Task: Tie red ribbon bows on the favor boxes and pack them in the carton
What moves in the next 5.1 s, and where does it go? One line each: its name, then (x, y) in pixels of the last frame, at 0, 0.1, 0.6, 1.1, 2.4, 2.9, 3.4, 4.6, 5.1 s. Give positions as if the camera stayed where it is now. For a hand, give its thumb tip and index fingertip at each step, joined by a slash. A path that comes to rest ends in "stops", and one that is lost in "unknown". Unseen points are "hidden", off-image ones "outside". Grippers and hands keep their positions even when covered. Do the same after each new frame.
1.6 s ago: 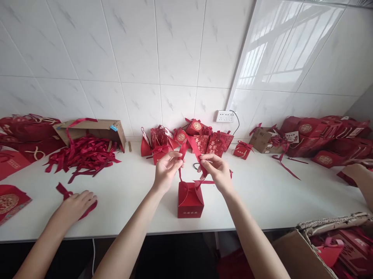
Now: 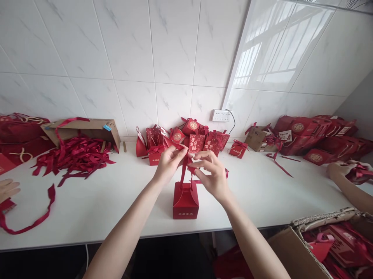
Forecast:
red satin ribbon: (186, 160) (186, 157) (190, 168) (191, 165) (188, 192) (187, 190) (188, 189) (188, 194) (188, 194)
left hand: (189, 147)/(188, 149) (190, 150)/(189, 151) (192, 162)/(199, 164) (180, 159)/(182, 159) (148, 187)/(145, 188) (169, 189)/(168, 189) (179, 188)/(171, 198) (175, 191)/(168, 201) (178, 190)/(174, 202)
right hand: (192, 165)/(190, 168) (196, 168)/(192, 171) (191, 166)/(190, 166) (202, 156)/(203, 152) (235, 189)/(240, 185) unknown

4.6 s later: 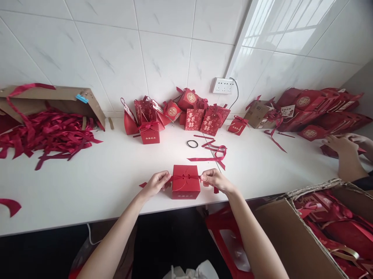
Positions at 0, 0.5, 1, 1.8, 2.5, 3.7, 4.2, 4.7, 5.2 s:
left hand: (172, 175)/(165, 184) (175, 175)/(171, 186) (174, 182)/(175, 183) (188, 168)/(189, 174) (181, 170)/(183, 171) (182, 171)/(184, 180) (182, 171)/(186, 178) (180, 170)/(184, 179) (173, 177)/(175, 181)
right hand: (199, 178)/(203, 186) (199, 175)/(198, 181) (189, 173)/(184, 177) (188, 173)/(184, 175) (188, 171)/(195, 172) (192, 175)/(189, 177) (189, 176)/(183, 175) (190, 174)/(187, 178) (205, 175)/(199, 178)

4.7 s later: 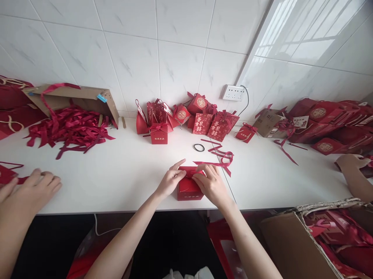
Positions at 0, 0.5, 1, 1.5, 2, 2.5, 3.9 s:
left hand: (186, 170)/(190, 179) (179, 176)/(181, 181) (184, 179)/(182, 185) (181, 178)/(178, 186) (180, 177)/(175, 185) (185, 178)/(182, 171) (178, 168)/(176, 168)
right hand: (196, 175)/(193, 178) (210, 177)/(205, 180) (196, 176)/(205, 188) (202, 176)/(207, 184) (205, 176)/(208, 184) (216, 178)/(209, 175) (187, 195)/(187, 209)

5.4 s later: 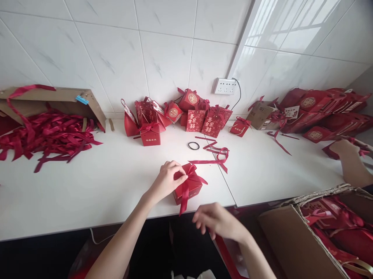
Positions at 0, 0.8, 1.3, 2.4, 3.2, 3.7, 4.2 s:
red favor box: (188, 184) (185, 184) (184, 183) (200, 182) (293, 213) outside outside
red satin ribbon: (188, 179) (187, 179) (184, 176) (202, 183) (304, 222) outside outside
left hand: (186, 175)/(185, 178) (184, 173)/(182, 173) (175, 170)/(169, 181) (198, 194)/(197, 199) (269, 195)/(266, 206) (287, 214)/(294, 204) (304, 242)/(313, 236)
right hand: (194, 211)/(194, 219) (201, 201)/(203, 214) (192, 164)/(200, 176) (200, 194)/(219, 165) (279, 220)/(368, 215) outside outside

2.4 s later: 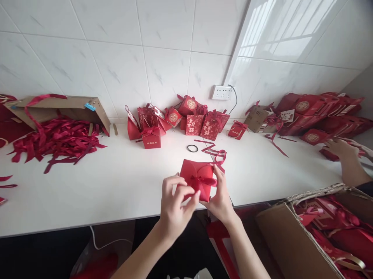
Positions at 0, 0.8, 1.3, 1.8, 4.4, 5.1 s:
red favor box: (196, 181) (279, 206) (372, 248) outside hidden hidden
red satin ribbon: (198, 181) (286, 212) outside outside hidden hidden
red favor box: (152, 139) (152, 139) (152, 139) (152, 139) (152, 139) (160, 143)
red satin ribbon: (151, 132) (151, 132) (151, 132) (151, 132) (151, 132) (162, 138)
left hand: (194, 190)/(193, 194) (255, 188)/(251, 197) (281, 211)/(287, 202) (299, 240)/(308, 234) (173, 175)/(178, 170) (154, 169)/(156, 171)
right hand: (197, 192)/(214, 164) (268, 213)/(339, 203) outside/(370, 243) outside unknown

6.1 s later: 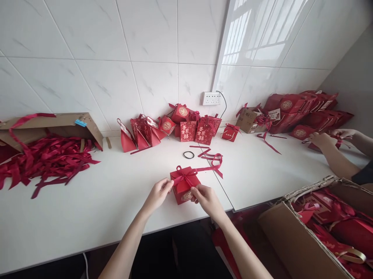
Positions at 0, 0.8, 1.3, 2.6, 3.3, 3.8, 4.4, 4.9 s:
red favor box: (186, 187) (186, 187) (186, 187) (186, 195) (188, 194) (190, 195) (185, 195) (186, 194)
red satin ribbon: (184, 177) (188, 154) (186, 180) (184, 192) (187, 193) (187, 190) (188, 182) (202, 183)
left hand: (172, 179)/(168, 189) (179, 140)/(188, 139) (153, 152)/(150, 164) (182, 180)/(183, 183) (185, 183)/(186, 185) (181, 177)/(181, 180) (154, 163)/(159, 167) (163, 169)/(168, 172)
right hand: (193, 183)/(195, 196) (204, 137)/(191, 140) (227, 146)/(230, 163) (191, 183)/(190, 185) (192, 180)/(191, 184) (190, 181)/(191, 184) (230, 162)/(228, 170) (250, 176)/(262, 179)

